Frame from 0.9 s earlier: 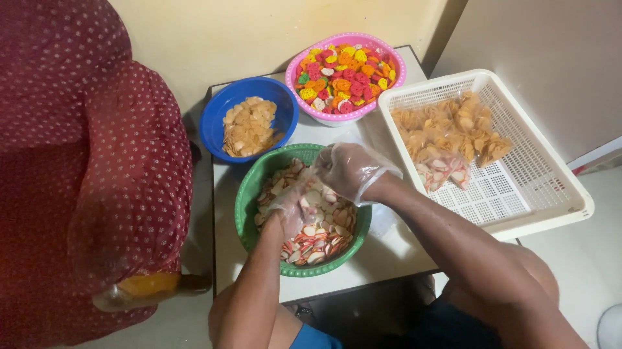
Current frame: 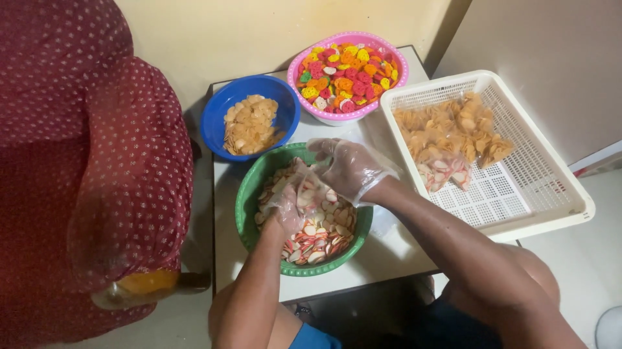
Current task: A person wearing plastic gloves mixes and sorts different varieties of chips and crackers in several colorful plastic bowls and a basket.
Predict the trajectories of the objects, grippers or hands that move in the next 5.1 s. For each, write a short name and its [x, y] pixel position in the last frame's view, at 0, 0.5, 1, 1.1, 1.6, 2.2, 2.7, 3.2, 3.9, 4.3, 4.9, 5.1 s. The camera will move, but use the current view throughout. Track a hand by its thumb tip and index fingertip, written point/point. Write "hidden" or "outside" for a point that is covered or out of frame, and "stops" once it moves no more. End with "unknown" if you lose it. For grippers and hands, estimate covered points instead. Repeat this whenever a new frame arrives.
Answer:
small clear plastic bag of red-edged white crackers: [308, 194] [305, 196] [292, 185] [293, 183] [290, 182] [289, 181] [286, 181] [284, 182] [303, 185] [305, 185] [296, 190] [303, 194]
left hand: [310, 168]/[316, 182] [309, 171]/[315, 180] [276, 156]/[298, 169] [276, 156]/[296, 170] [278, 159]/[295, 163] [265, 156]/[287, 159] [273, 159]/[290, 163] [274, 157]/[293, 163] [293, 163]/[312, 180] [294, 162]/[310, 177] [290, 167]/[307, 177] [289, 165]/[307, 175]
right hand: [320, 169]/[310, 152] [307, 177]/[306, 174] [313, 178]/[317, 168] [313, 201]/[319, 188] [306, 232]/[315, 217] [320, 231]/[315, 231] [327, 190]/[321, 192] [322, 175]/[317, 171] [316, 169]/[305, 158] [313, 163]/[304, 154] [297, 196]/[292, 191] [305, 166]/[300, 165]

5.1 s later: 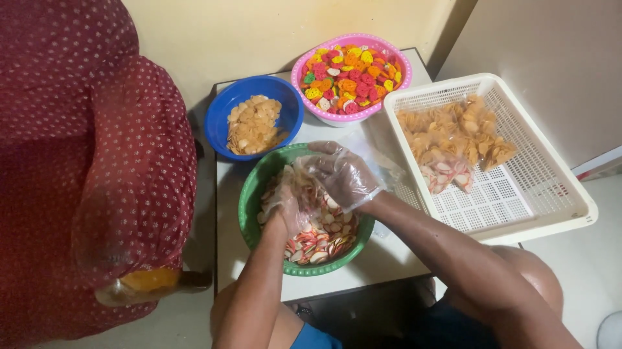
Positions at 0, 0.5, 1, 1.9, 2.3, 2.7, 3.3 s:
small clear plastic bag of red-edged white crackers: [306, 194] [304, 186] [296, 181] [292, 180] [290, 178] [293, 181] [310, 189]
left hand: [293, 165]/[311, 175] [311, 165]/[304, 171] [296, 162]/[304, 173] [293, 159]/[297, 166] [287, 164]/[295, 171] [282, 163]/[297, 172] [301, 164]/[317, 180]
right hand: [309, 166]/[305, 164] [312, 168]/[305, 163] [309, 174]/[315, 171] [329, 215]/[336, 204] [341, 215]/[341, 205] [324, 168]/[315, 158] [320, 170]/[310, 158]

